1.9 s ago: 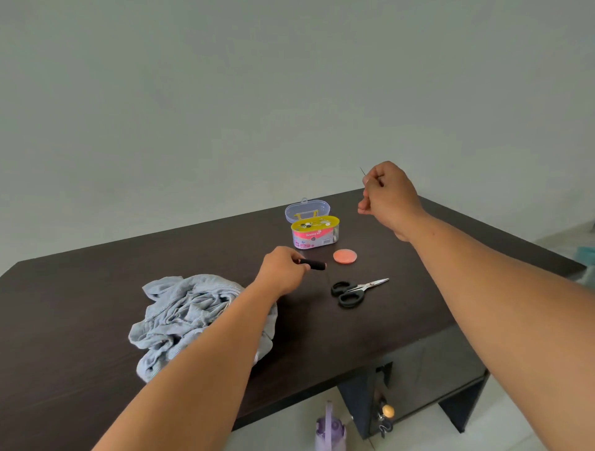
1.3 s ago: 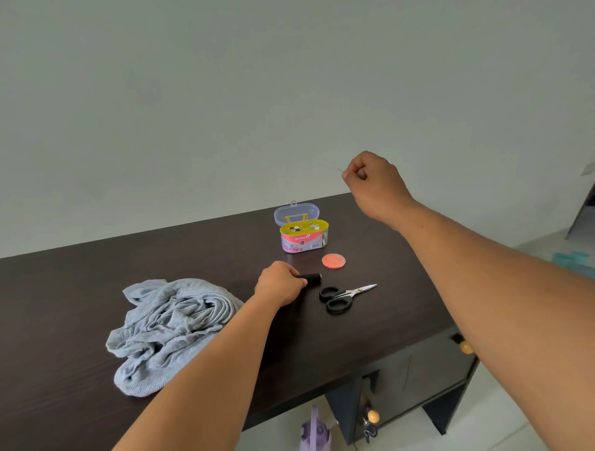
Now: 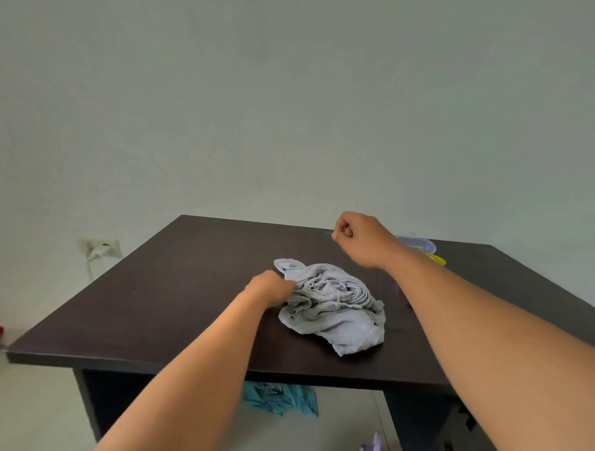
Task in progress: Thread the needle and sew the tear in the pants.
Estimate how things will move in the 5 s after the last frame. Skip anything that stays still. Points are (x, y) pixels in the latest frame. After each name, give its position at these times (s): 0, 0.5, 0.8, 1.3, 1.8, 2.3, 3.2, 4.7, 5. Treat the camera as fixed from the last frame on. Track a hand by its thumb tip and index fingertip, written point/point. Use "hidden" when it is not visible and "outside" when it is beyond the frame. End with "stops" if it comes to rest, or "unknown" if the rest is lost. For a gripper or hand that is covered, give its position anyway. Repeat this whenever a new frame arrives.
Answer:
sewing needle: (331, 232) (324, 244) (320, 251) (314, 262) (347, 252) (323, 250) (320, 241) hidden hidden
left hand: (292, 284)/(280, 291) (277, 270)/(286, 274) (274, 267)/(287, 267) (300, 275)/(296, 266) (300, 278)/(293, 257) (293, 290)/(283, 249) (299, 275)/(301, 256) (317, 291)/(307, 261) (321, 287)/(303, 266)
right hand: (336, 232)/(336, 237) (318, 280)/(317, 285) (321, 267)/(321, 274) (318, 260)/(320, 266) (351, 255)/(350, 261) (326, 250)/(326, 257) (325, 241)/(326, 246) (322, 296)/(317, 289) (327, 291)/(325, 293)

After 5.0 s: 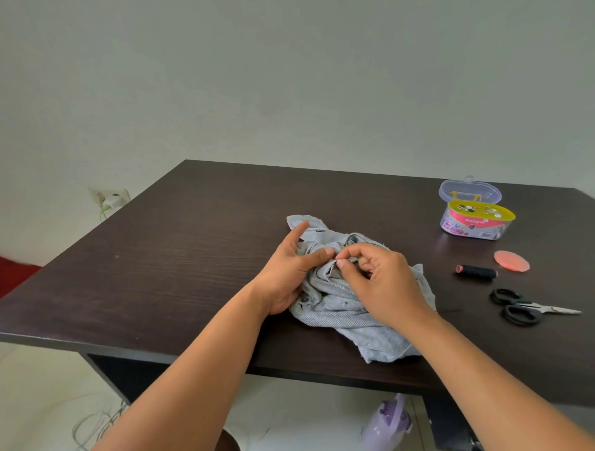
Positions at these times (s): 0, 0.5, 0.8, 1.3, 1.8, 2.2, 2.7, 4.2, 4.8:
sewing needle: hidden hidden hidden hidden hidden hidden (383, 236) (349, 270) (345, 271)
left hand: (334, 254)/(313, 224) (335, 258)/(317, 254) (344, 266)/(335, 276) (313, 257)/(316, 263) (326, 267)/(328, 271) (343, 271)/(338, 274) (341, 271)/(334, 271) (338, 269)/(333, 259) (344, 277)/(339, 262)
right hand: (340, 261)/(337, 264) (347, 251)/(344, 256) (348, 250)/(345, 254) (347, 251)/(344, 260) (350, 249)/(347, 253) (356, 250)/(352, 254) (379, 254)/(356, 242) (360, 273)/(351, 269) (356, 273)/(348, 270)

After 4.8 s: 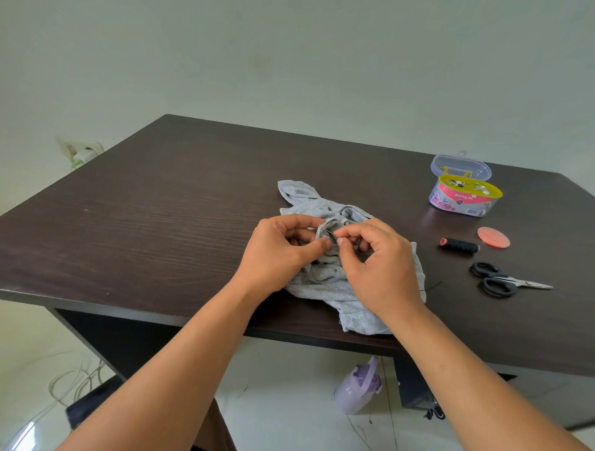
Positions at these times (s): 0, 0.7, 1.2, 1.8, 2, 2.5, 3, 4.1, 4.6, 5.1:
gray pants: (340, 270) (340, 269) (340, 269) (342, 268) (342, 268) (351, 261) (351, 261) (353, 261) (351, 261) (346, 269)
left hand: (330, 242)/(326, 227) (321, 227)/(338, 226) (321, 232)/(329, 238) (316, 229)/(331, 236) (317, 229)/(332, 234) (315, 226)/(324, 237) (314, 227)/(324, 235) (321, 228)/(327, 239) (318, 228)/(322, 243) (319, 228)/(322, 244)
right hand: (343, 239)/(335, 235) (333, 233)/(333, 228) (331, 234)/(337, 232) (316, 210)/(314, 221) (316, 207)/(314, 217) (348, 163)/(348, 174) (334, 204)/(314, 188) (348, 202)/(342, 171) (367, 216)/(352, 221) (339, 239)/(334, 241)

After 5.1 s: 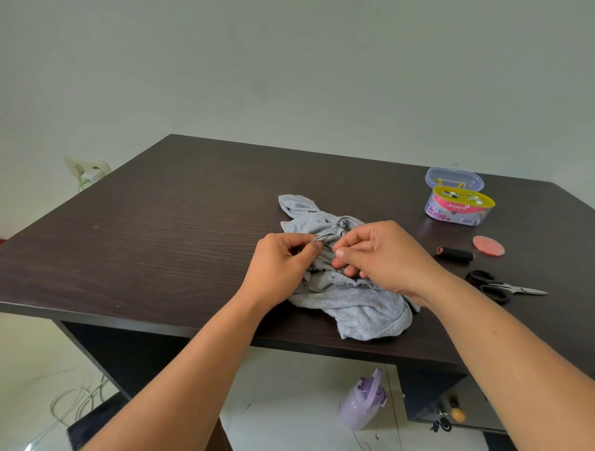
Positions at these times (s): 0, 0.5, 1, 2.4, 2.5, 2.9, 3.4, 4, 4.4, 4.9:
right hand: (338, 250)/(333, 252) (332, 245)/(329, 252) (332, 243)/(328, 249) (318, 223)/(314, 230) (318, 219)/(315, 227) (365, 184)/(358, 190) (344, 238)/(324, 224) (360, 213)/(355, 196) (367, 235)/(350, 232) (332, 253)/(329, 245)

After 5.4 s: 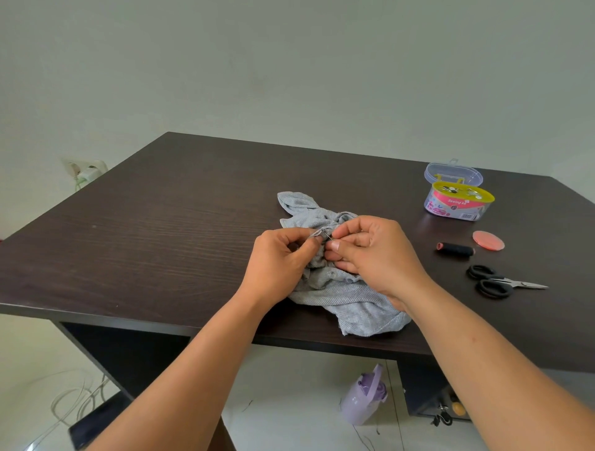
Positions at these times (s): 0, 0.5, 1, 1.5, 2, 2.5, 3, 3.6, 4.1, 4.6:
right hand: (333, 246)/(333, 239) (330, 249)/(336, 233) (337, 223)/(340, 221) (316, 209)/(314, 218) (345, 181)/(343, 189) (340, 209)/(334, 218) (357, 171)/(349, 147) (361, 227)/(342, 228) (332, 250)/(336, 240) (332, 247)/(340, 237)

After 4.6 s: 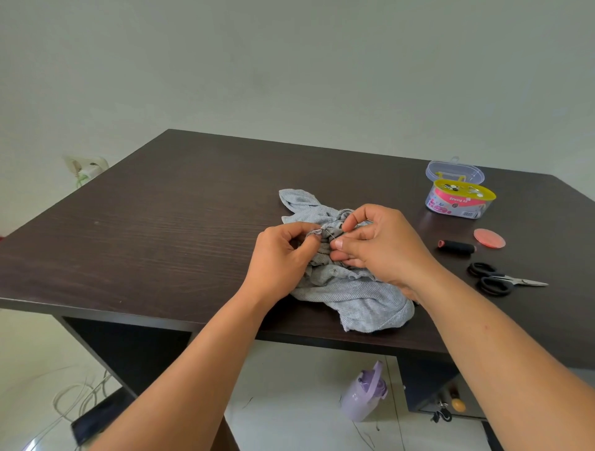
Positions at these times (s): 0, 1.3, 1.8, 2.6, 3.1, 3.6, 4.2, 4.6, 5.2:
left hand: (317, 231)/(327, 237) (316, 235)/(329, 233) (319, 239)/(340, 235) (317, 233)/(334, 230) stops
right hand: (334, 244)/(342, 234) (331, 230)/(345, 223) (324, 216)/(323, 228) (341, 202)/(347, 203) (351, 186)/(348, 193) (366, 165)/(366, 176) (328, 233)/(332, 237) (330, 222)/(334, 231) (330, 233)/(335, 241)

